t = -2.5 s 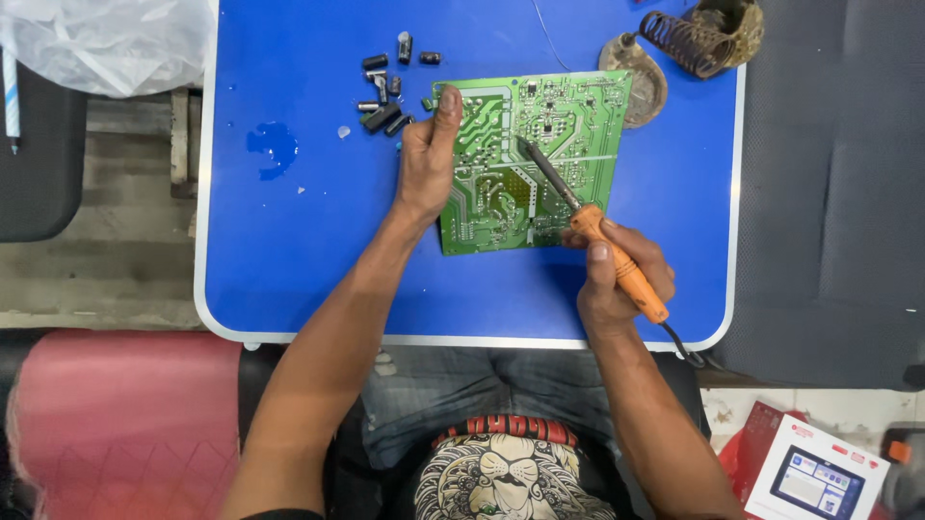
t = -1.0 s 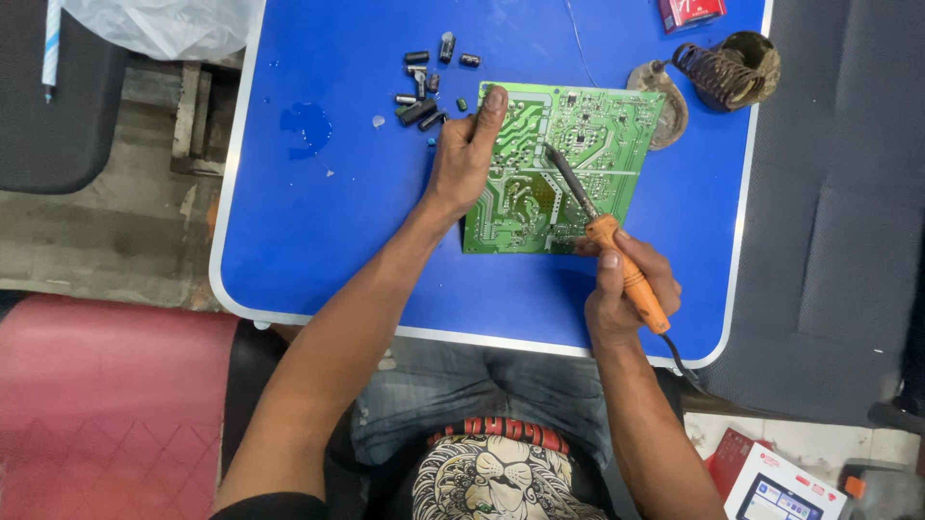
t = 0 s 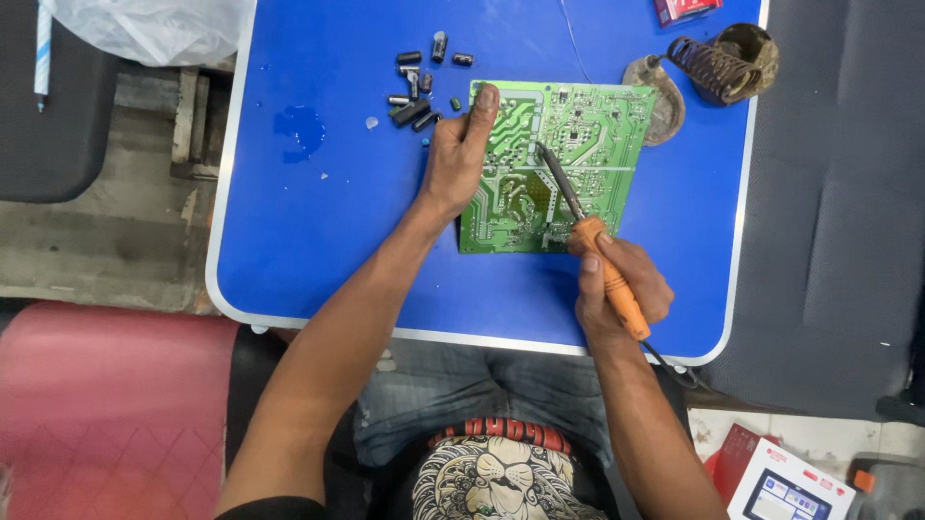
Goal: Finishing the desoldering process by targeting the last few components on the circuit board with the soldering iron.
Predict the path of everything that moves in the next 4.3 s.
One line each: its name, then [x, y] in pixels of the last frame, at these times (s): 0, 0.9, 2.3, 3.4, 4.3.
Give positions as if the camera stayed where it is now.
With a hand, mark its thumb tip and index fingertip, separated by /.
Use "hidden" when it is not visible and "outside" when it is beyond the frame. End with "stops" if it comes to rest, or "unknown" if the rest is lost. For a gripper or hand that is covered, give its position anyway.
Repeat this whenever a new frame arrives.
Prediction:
orange-handled soldering iron: [591, 237] [586, 237] [587, 238] [602, 236] [621, 242]
right hand: [595, 255]/[604, 243] [591, 258]/[600, 247] [591, 257]/[600, 245] [604, 254]/[612, 239] [633, 264]/[641, 250]

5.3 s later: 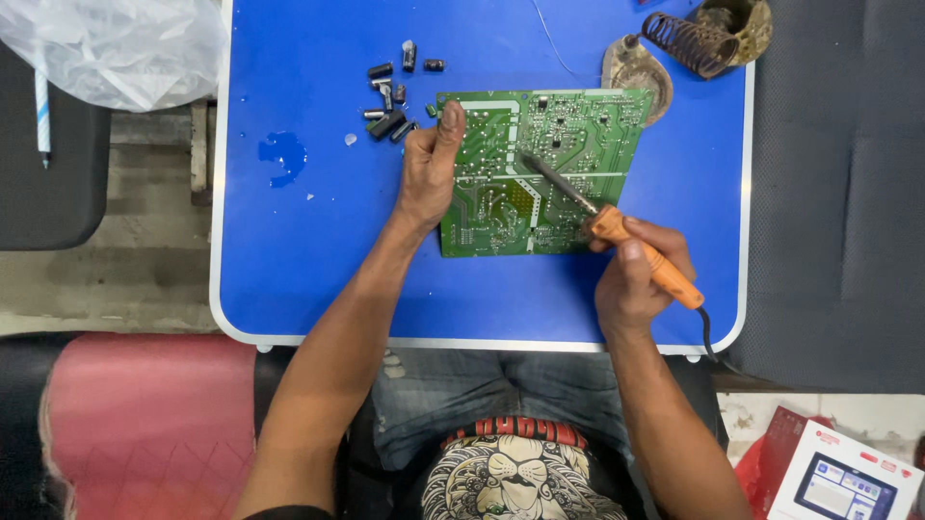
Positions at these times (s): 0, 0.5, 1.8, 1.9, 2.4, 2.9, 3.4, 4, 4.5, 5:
orange-handled soldering iron: [611, 228] [606, 232] [584, 235] [584, 236] [582, 233] [581, 231] [571, 235] stops
right hand: [630, 245]/[629, 225] [618, 250]/[621, 234] [583, 249]/[589, 236] [583, 251]/[589, 237] [583, 248]/[592, 232] [588, 249]/[595, 237] [572, 255]/[577, 243] [579, 257]/[586, 242] stops

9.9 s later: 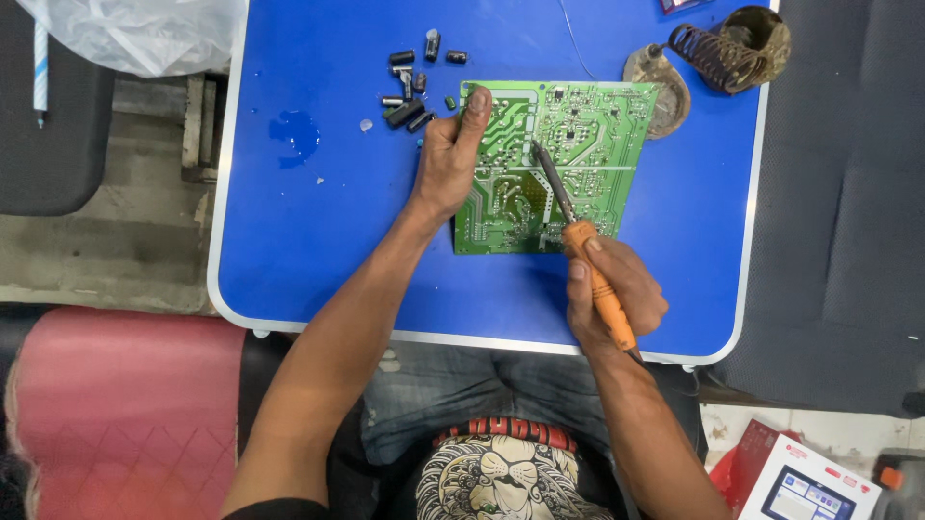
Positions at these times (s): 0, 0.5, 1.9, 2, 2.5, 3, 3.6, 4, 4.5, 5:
right hand: [582, 263]/[590, 250] [578, 265]/[586, 249] [589, 265]/[600, 249] [591, 264]/[602, 250] [588, 264]/[598, 250] [582, 265]/[594, 251] [583, 264]/[593, 249] [585, 262]/[597, 248] [592, 261]/[606, 238] [594, 256]/[608, 235]

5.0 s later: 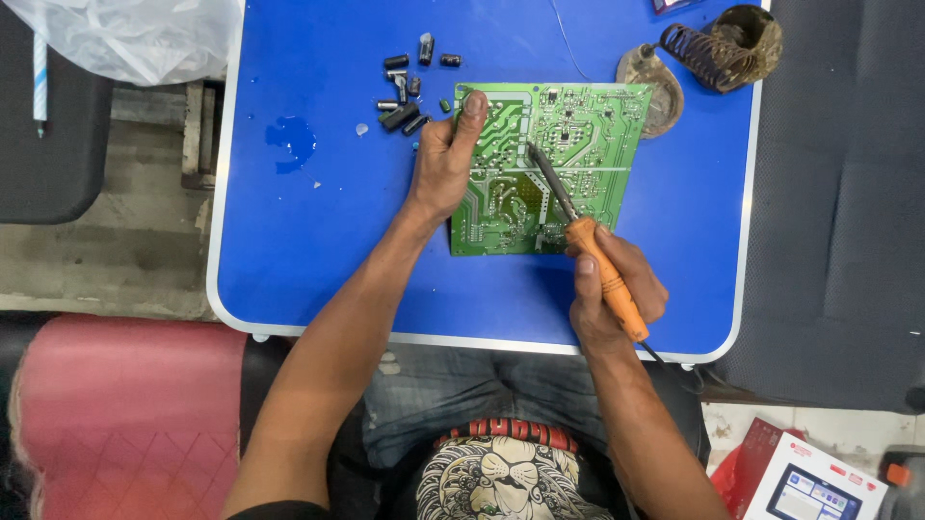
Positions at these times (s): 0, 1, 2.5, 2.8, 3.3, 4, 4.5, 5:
orange-handled soldering iron: [584, 237] [585, 236] [578, 242] [579, 240] [572, 243] stops
right hand: [589, 256]/[603, 235] [592, 254]/[604, 232] [580, 264]/[595, 241] [581, 263]/[595, 240] [571, 263]/[584, 243] [570, 266]/[581, 245] stops

